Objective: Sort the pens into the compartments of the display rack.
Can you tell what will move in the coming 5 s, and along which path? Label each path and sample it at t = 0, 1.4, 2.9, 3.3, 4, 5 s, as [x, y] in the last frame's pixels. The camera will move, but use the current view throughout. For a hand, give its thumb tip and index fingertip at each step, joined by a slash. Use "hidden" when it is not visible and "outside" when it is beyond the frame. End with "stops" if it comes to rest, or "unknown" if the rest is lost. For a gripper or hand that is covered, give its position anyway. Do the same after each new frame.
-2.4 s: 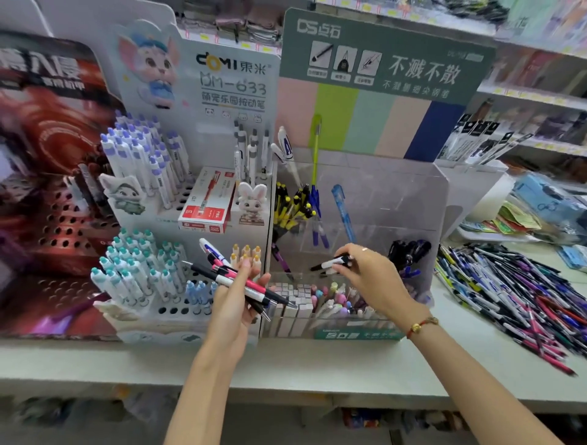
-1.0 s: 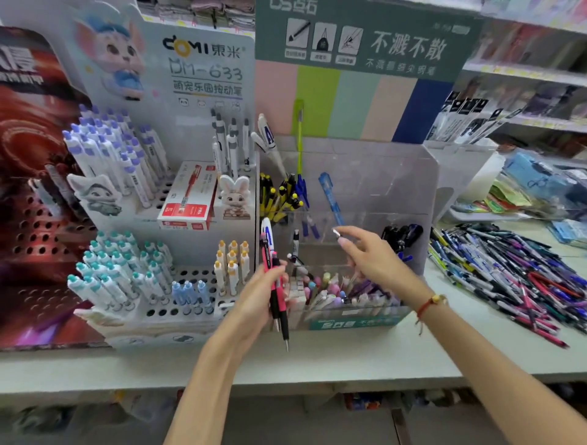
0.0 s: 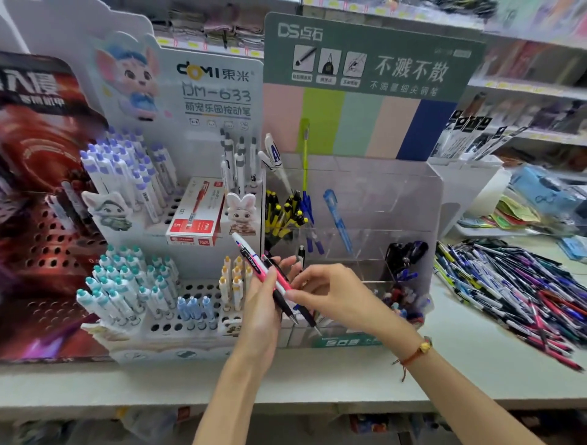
pink and black pens: [280, 284] [300, 258] [332, 265] stops
white pen with blue clip: [252, 257] [262, 251] [297, 271] [339, 198] [284, 159] hidden
left hand: [273, 266]/[287, 256] [260, 264]/[270, 259] [305, 275]/[306, 257] [312, 229]/[298, 199] [276, 187]/[272, 149] [469, 300]/[465, 285]
right hand: [284, 292]/[287, 288] [307, 248]/[302, 247] [338, 253]/[342, 238] [342, 185]/[350, 164] [302, 177]/[307, 134] [516, 332]/[515, 309]

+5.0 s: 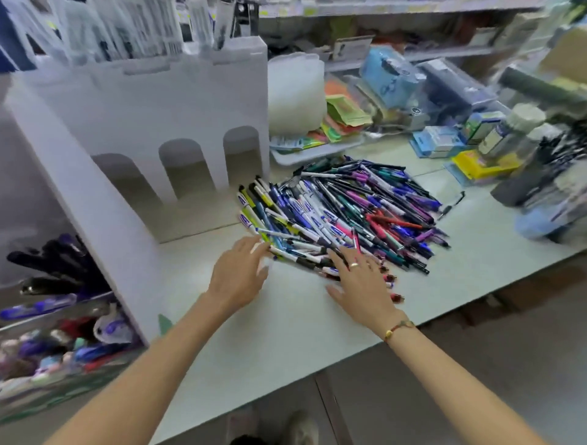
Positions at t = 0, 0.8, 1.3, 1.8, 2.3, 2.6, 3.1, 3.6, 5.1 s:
white pen with blue clip: hidden hidden [255, 222] [223, 223] [222, 221] [236, 240] [244, 232] [101, 303] outside
yellow and black pen: hidden hidden hidden [229, 215] [215, 198] [228, 213] [238, 202] [142, 255] outside
yellow and black pen: hidden [287, 223] [287, 223] [258, 228] [261, 216] [275, 236] [278, 247] [96, 398] outside
translucent blue pen: hidden hidden hidden hidden [271, 234] [280, 255] [282, 273] [107, 370] outside
pair of white pens with blue clips: hidden hidden hidden hidden [261, 212] [272, 231] [278, 238] [130, 387] outside
lime green pen: hidden [274, 245] [274, 245] [250, 248] [262, 243] [274, 259] [277, 276] [74, 423] outside
left hand: [267, 262]/[268, 240] [279, 203]/[256, 214] [265, 208]/[261, 218] [231, 212]/[234, 220] [238, 209]/[237, 217] [258, 219]/[252, 228] [266, 216]/[278, 227] [136, 311]/[143, 324] outside
right hand: [327, 283]/[331, 251] [323, 268]/[334, 248] [323, 265]/[336, 244] [266, 259]/[276, 228] [286, 199]/[281, 203] [307, 217]/[288, 229] [297, 234]/[284, 241] [146, 241]/[136, 234] outside

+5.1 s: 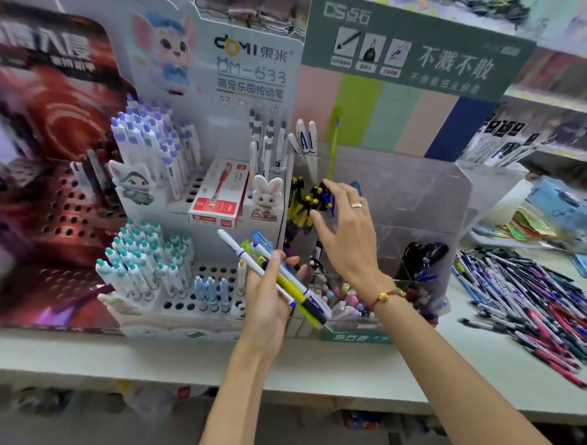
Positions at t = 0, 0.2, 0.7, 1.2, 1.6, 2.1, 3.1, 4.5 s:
white pen with blue clip: [254, 266] [252, 257] [265, 244] [246, 241] [244, 244] [251, 246] [306, 241] [300, 248]
yellow and black pen: [292, 292] [295, 274] [316, 262] [356, 200] [322, 189] [317, 206] hidden hidden
translucent blue pen: [275, 257] [268, 250] [277, 243] [264, 238] [264, 246] [272, 246] [443, 198] [361, 216]
pair of white pens with blue clips: [307, 295] [308, 271] [300, 254] [299, 266] [290, 282] [297, 289] [346, 278] [361, 274]
lime green pen: [289, 295] [285, 278] [290, 262] [272, 262] [263, 267] [275, 279] [330, 274] [338, 277]
left hand: [277, 249]/[280, 241] [269, 240]/[267, 236] [285, 237]/[290, 239] [265, 230]/[269, 227] [262, 232]/[263, 228] [273, 235]/[280, 232] [325, 232]/[324, 222] [316, 237]/[317, 224]
right hand: [314, 209]/[322, 187] [314, 247]/[317, 242] [321, 269]/[320, 257] [349, 215]/[358, 187] [317, 186]/[320, 188] [324, 207]/[322, 187] [399, 209]/[405, 203] [394, 291]/[379, 287]

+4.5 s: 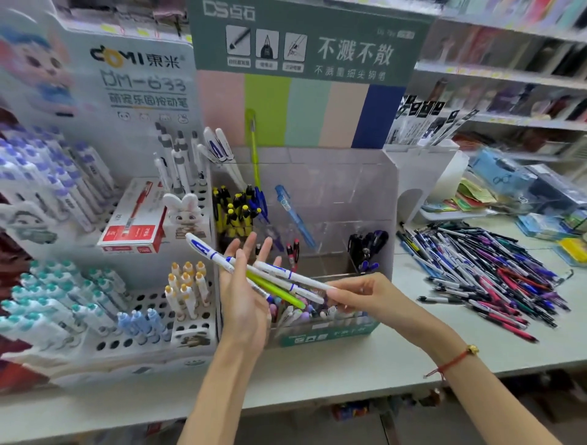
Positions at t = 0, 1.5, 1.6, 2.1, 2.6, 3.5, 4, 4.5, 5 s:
white pen with blue clip: [225, 263] [194, 263] [199, 264] [179, 240] [181, 236] [185, 225] [190, 199] [221, 141] hidden
pair of white pens with blue clips: [292, 280] [252, 268] [255, 262] [295, 194] [246, 138] [212, 152] [212, 152] hidden hidden
lime green pen: [271, 287] [238, 284] [243, 278] [189, 275] [180, 262] [305, 116] [248, 150] [245, 135] [245, 135]
left hand: [241, 250]/[242, 235] [213, 243]/[230, 238] [214, 243]/[233, 233] [199, 230]/[213, 226] [206, 222]/[218, 216] [203, 213]/[217, 205] [199, 198]/[213, 185] [223, 140]/[207, 94] [267, 176]/[265, 151]
right hand: [327, 292]/[314, 289] [277, 269]/[269, 265] [278, 257]/[273, 256] [322, 192]/[331, 188] [249, 131]/[253, 121] [365, 97]/[360, 100] [264, 147]/[271, 127] [280, 189]/[283, 156] [311, 201]/[307, 179]

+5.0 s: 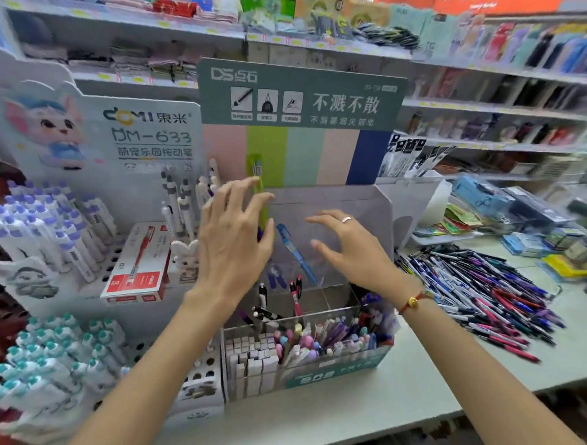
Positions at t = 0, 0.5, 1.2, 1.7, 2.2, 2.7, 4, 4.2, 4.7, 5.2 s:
bunch of black and white pens: hidden [428, 327] [428, 327] [414, 329] [404, 320] [416, 319] [324, 320] [310, 320] [260, 318] [256, 328]
pink and black pens: hidden hidden [482, 327] [488, 318] [494, 308] [463, 307] [373, 318] [352, 318] [329, 317] [317, 302]
white pen with blue clip: hidden hidden hidden hidden hidden hidden [377, 296] [347, 297] [281, 299] [276, 312]
pink and black pen: hidden hidden hidden hidden hidden hidden [362, 304] [337, 303] [274, 303] [268, 312]
left hand: [271, 220]/[269, 196] [456, 274]/[454, 266] [436, 333]/[443, 310] [431, 309]/[433, 306] [449, 310]/[449, 307] [463, 292]/[472, 304] [373, 329]/[373, 339] [348, 327]/[351, 328] [280, 324]/[285, 321] [272, 330]/[278, 340]
right hand: [314, 239]/[307, 218] [475, 313]/[467, 312] [479, 335]/[482, 316] [496, 331]/[490, 332] [488, 302]/[491, 306] [466, 278]/[462, 285] [368, 313]/[364, 319] [344, 318]/[336, 330] [337, 292]/[322, 292] [310, 307]/[316, 293]

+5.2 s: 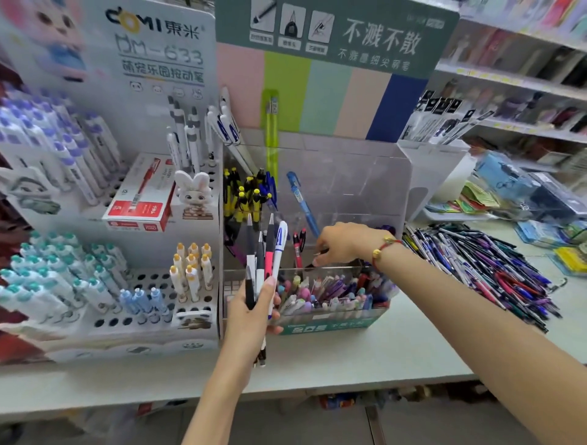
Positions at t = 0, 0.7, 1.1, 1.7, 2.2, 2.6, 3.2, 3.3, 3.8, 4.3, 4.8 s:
bunch of black and white pens: [255, 275] [260, 288] [254, 296] [224, 250] [226, 242] [264, 272] [265, 283] [265, 292] [289, 302] [297, 304] [285, 235]
pink and black pens: [319, 255] [338, 256] [324, 259] [319, 255] [319, 255] [319, 255] [319, 255] [319, 255] hidden hidden hidden
white pen with blue clip: [277, 257] [287, 267] [281, 269] [317, 102] [242, 135] stops
pink and black pen: [269, 257] [279, 257] [272, 260] [240, 222] [246, 213] [358, 230] [327, 244] hidden hidden hidden hidden
left hand: [271, 274]/[276, 285] [282, 275]/[291, 286] [277, 277]/[289, 287] [247, 240]/[255, 248] [248, 231]/[261, 233] [282, 258]/[296, 263] [283, 268]/[301, 259] [284, 267]/[302, 260] [321, 296]/[336, 298] [337, 275]/[339, 293] [277, 202]/[311, 190]
right hand: [311, 260]/[318, 249] [339, 254]/[332, 250] [321, 224]/[321, 222] [331, 101]/[332, 95] [261, 155]/[263, 134] [354, 228]/[338, 225] [326, 234]/[336, 233] [321, 240]/[326, 239] [310, 222]/[298, 220] [314, 240]/[294, 242] [312, 219]/[300, 225]

